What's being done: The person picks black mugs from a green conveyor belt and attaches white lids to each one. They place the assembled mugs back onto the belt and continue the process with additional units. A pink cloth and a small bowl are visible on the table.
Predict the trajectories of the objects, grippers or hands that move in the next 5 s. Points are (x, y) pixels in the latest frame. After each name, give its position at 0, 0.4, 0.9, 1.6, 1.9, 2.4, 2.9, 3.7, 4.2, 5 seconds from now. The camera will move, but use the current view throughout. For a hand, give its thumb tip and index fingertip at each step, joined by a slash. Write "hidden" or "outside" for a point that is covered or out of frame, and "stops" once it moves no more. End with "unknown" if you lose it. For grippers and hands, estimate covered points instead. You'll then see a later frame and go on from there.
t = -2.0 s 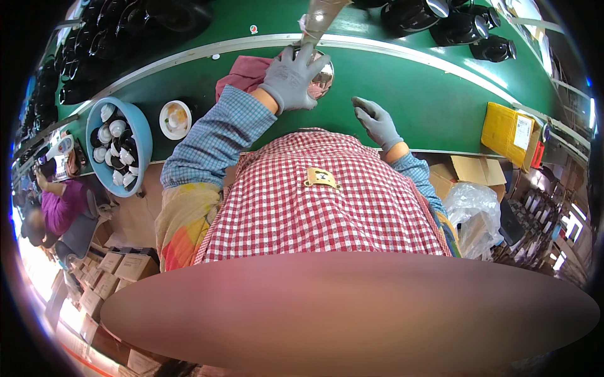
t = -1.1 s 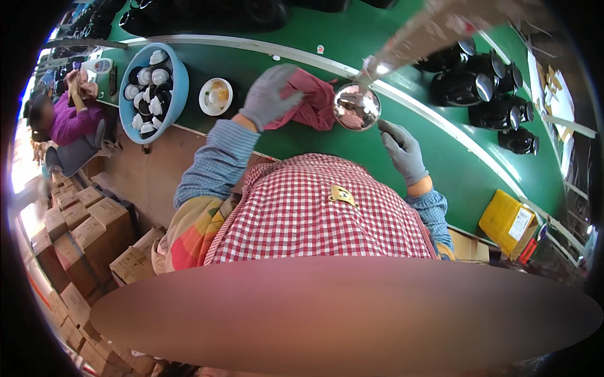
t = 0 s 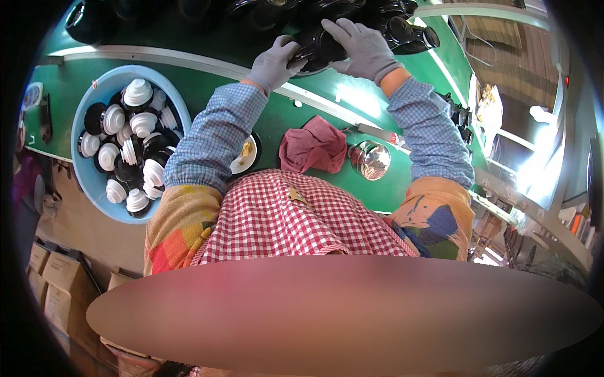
black jug: (316, 49) (315, 48) (319, 49) (321, 55) (338, 59) (414, 80) (425, 85) stops
black jug: (392, 32) (392, 32) (392, 32) (392, 32) (392, 32) (392, 32) (400, 35) (338, 87) stops
left hand: (304, 62)/(298, 50) (307, 61)/(301, 48) (309, 61)/(303, 48) (308, 64)/(302, 51) (320, 83)/(315, 64) (354, 52)/(351, 30) (373, 51)/(365, 46) (322, 90)/(313, 80) (328, 93)/(319, 84) (336, 103)/(328, 92)
right hand: (332, 60)/(325, 18) (338, 60)/(325, 20) (326, 45)/(340, 10) (323, 54)/(339, 27) (343, 59)/(364, 35) (426, 72)/(440, 76) (399, 34)/(413, 19) (341, 101)/(335, 61) (339, 88)/(353, 56) (345, 87)/(359, 68)

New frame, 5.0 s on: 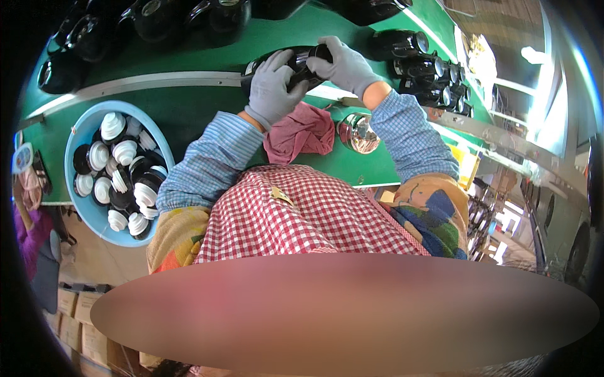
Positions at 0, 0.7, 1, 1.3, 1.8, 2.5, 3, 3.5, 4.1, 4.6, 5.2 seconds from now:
black jug: (291, 68) (377, 49) (363, 50) stops
black jug: (379, 9) (379, 9) (386, 4) (385, 4) (310, 26) (301, 30) (302, 31) (308, 30) (307, 33) (304, 35) (376, 17)
left hand: (303, 82)/(292, 74) (275, 81)/(273, 64) (266, 75)/(263, 60) (259, 85)/(257, 73) (276, 58)/(271, 27) (291, 45)/(288, 24) (294, 46)/(291, 25) (296, 47)/(292, 26) (297, 46)/(292, 25) (302, 57)/(293, 34) (302, 35)/(288, 1)
right hand: (309, 63)/(322, 41) (382, 33)/(397, 32) (366, 16)/(375, 6) outside/(362, 1) (276, 47)/(278, 54) (320, 36)/(303, 1) (327, 42)/(304, 7) (321, 13)/outside (307, 30)/(326, 8) (306, 32)/(332, 15) outside

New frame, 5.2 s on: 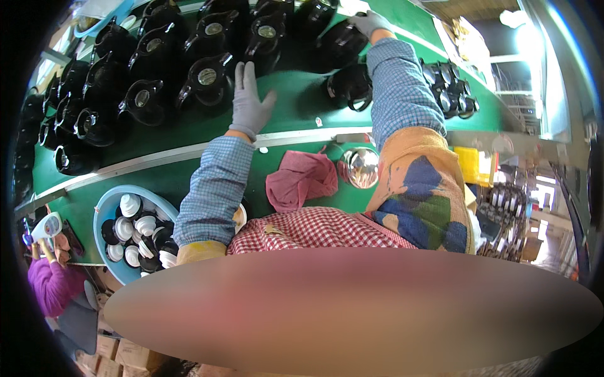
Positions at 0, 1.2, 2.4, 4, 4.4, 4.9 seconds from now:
black jug: (342, 43) (356, 42) stops
black jug: (206, 82) (162, 145) (173, 140) stops
black and white lid: hidden (129, 209) (126, 219) (272, 60) stops
black and white lid: hidden hidden (146, 246) (171, 129) stops
black and white lid: hidden hidden (174, 253) (172, 255) (149, 258) (217, 58)
black and white lid: hidden hidden hidden (160, 226) (156, 239) (272, 12)
left hand: (272, 90)/(248, 62) (177, 176)/(161, 167) (162, 249)/(138, 233) (176, 272)/(155, 243) (162, 264)/(135, 247) (221, 79)/(206, 46)
right hand: (347, 20)/(362, 14) (279, 45)/(273, 29) (153, 223)/(136, 235) (188, 243)/(164, 234) (164, 239)/(149, 228) (273, 9)/outside

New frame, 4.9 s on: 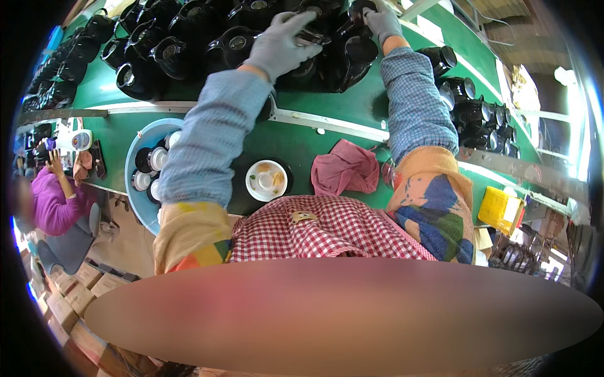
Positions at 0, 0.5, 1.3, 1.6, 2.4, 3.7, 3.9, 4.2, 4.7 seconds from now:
black and white lid: hidden hidden (166, 169) (233, 37) hidden hidden hidden hidden hidden
black and white lid: hidden hidden (199, 116) outside hidden hidden hidden hidden hidden
black and white lid: hidden hidden hidden hidden (183, 195) outside hidden hidden hidden
black and white lid: hidden hidden hidden hidden (200, 165) outside hidden hidden hidden
black and white lid: hidden hidden hidden hidden hidden hidden hidden (144, 165) (169, 163)
black and white lid: hidden hidden hidden hidden hidden hidden hidden (184, 148) (175, 131)
left hand: (311, 51)/(305, 19) (265, 57)/(250, 17) (169, 174)/(158, 152) (228, 42)/(226, 26) (188, 197)/(180, 181) outside (239, 7)/outside (155, 167)/(146, 149) (169, 166)/(167, 150)
right hand: (364, 9)/outside outside (206, 125)/(192, 99) (312, 8)/outside (211, 157)/(209, 151) outside outside (211, 104)/(191, 93) (177, 136)/(162, 123)

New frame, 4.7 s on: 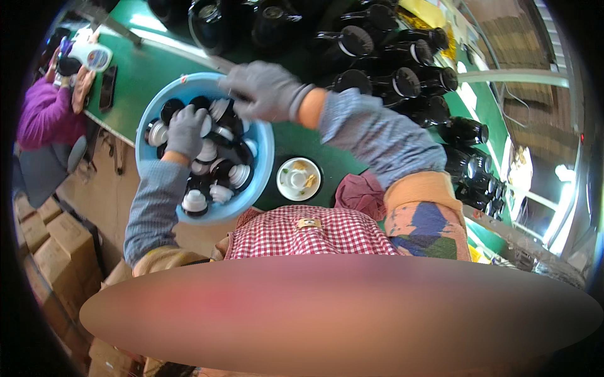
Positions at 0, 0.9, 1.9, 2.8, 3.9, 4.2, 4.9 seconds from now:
black and white lid: (200, 123) outside hidden hidden hidden hidden hidden
black and white lid: (240, 94) outside hidden hidden hidden hidden hidden
black and white lid: hidden hidden (182, 112) hidden outside outside hidden
black and white lid: hidden hidden (231, 57) (277, 30) (285, 14) (285, 14) hidden
left hand: (198, 126)/(203, 108) (308, 17)/outside (193, 125)/(185, 87) (205, 11)/outside (221, 18)/outside (226, 19)/outside (400, 164)/(407, 136)
right hand: (239, 101)/(227, 78) outside (232, 66)/(225, 44) (272, 17)/(267, 1) outside outside (431, 119)/(447, 96)

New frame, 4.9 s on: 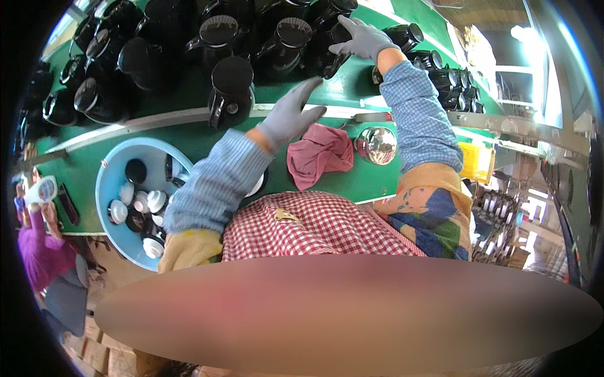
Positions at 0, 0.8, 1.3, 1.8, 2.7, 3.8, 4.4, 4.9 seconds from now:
black jug: (327, 53) (336, 49) (334, 48) (336, 49) (376, 45) (375, 36) stops
black jug: (328, 11) (328, 11) (328, 11) (328, 11) (328, 11) (347, 19) (343, 20) (339, 23)
black and white lid: (342, 34) (351, 36) (348, 36) (351, 39) (391, 29) hidden hidden hidden
left hand: (320, 111)/(314, 79) (342, 72)/(336, 64) unknown
right hand: (336, 46)/(342, 15) (355, 54)/(340, 20) (351, 29)/(357, 19) (350, 52)/(348, 20) (377, 25)/(392, 21) outside (349, 19)/outside (343, 15)/(349, 1)

